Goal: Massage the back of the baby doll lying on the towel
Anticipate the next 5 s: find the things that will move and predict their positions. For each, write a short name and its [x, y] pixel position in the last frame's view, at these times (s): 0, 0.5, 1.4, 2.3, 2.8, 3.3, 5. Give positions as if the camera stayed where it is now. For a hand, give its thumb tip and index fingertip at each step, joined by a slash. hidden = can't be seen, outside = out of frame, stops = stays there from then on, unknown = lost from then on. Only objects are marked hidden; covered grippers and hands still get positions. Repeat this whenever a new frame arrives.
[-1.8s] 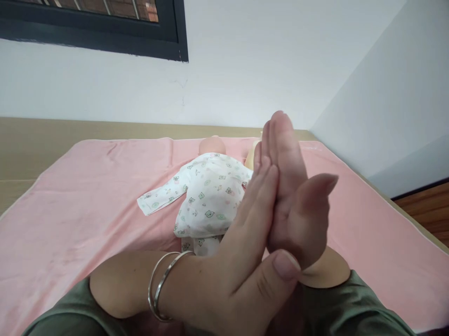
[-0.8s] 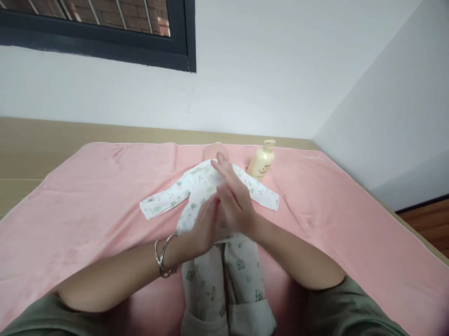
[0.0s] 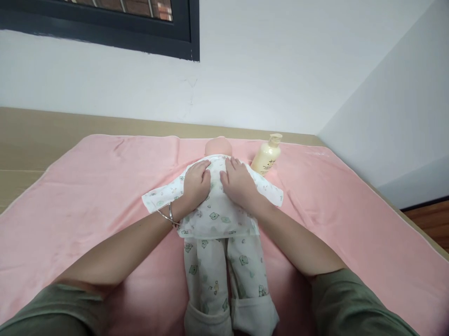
left hand: [207, 170]/[213, 163] [212, 173]/[217, 163] [213, 172]/[216, 162] [213, 175]/[213, 162] [214, 179]/[216, 163] [212, 172]/[215, 167] [217, 178]/[220, 168]
right hand: [222, 172]/[226, 159] [218, 170]/[219, 157] [217, 182]/[209, 166] [226, 165]/[230, 155] [223, 167]/[226, 156] [224, 174]/[225, 161] [224, 167]/[225, 159]

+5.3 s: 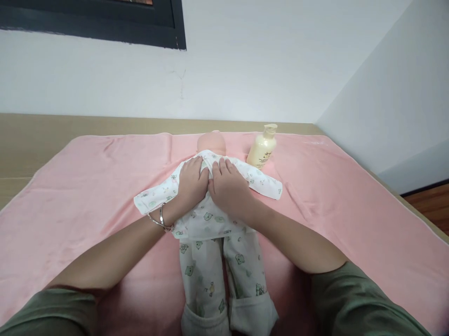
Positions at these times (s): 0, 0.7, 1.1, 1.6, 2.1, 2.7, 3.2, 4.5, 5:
left hand: [204, 167]/[208, 168] [206, 167]/[205, 158] [206, 169]/[205, 158] [208, 177]/[212, 162] [209, 173]/[211, 164] [211, 176]/[213, 164] [204, 164]/[207, 168] [205, 169]/[209, 163] [208, 171]/[209, 159]
right hand: [212, 176]/[211, 163] [216, 166]/[218, 155] [218, 167]/[217, 158] [219, 165]/[220, 157] [220, 163]/[220, 161] [220, 165]/[218, 162] [215, 175]/[212, 165] [217, 171]/[216, 162] [218, 166]/[218, 159]

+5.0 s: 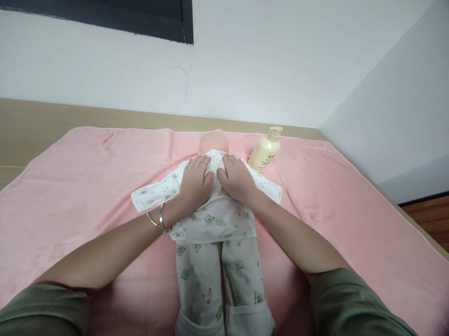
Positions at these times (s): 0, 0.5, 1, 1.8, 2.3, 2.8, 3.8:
left hand: [209, 171]/[212, 159] [204, 171]/[209, 159] [205, 172]/[209, 160] [207, 173]/[212, 161] [238, 174]/[234, 160] [267, 101]/[273, 116] [198, 109]/[208, 118]
right hand: [220, 167]/[220, 159] [222, 168]/[217, 153] [218, 170]/[211, 152] [215, 173]/[205, 161] [269, 144]/[254, 120] [270, 128]/[275, 113] [256, 132]/[265, 126]

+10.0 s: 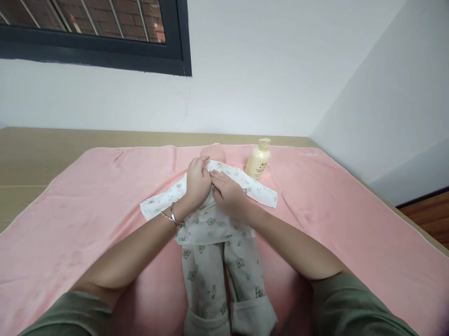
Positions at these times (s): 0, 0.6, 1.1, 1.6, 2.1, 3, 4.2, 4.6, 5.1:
left hand: [203, 169]/[209, 158] [203, 174]/[208, 169] [203, 175]/[206, 168] [202, 175]/[206, 168] [202, 176]/[207, 169] [210, 182]/[213, 172] [210, 180]/[213, 181] [208, 175]/[211, 178] [211, 181]/[214, 174]
right hand: [214, 185]/[203, 175] [213, 187]/[208, 174] [213, 185]/[215, 170] [216, 179]/[216, 165] [211, 181]/[213, 165] [216, 173]/[220, 161] [218, 180]/[215, 172] [216, 183]/[214, 177] [216, 176]/[218, 165]

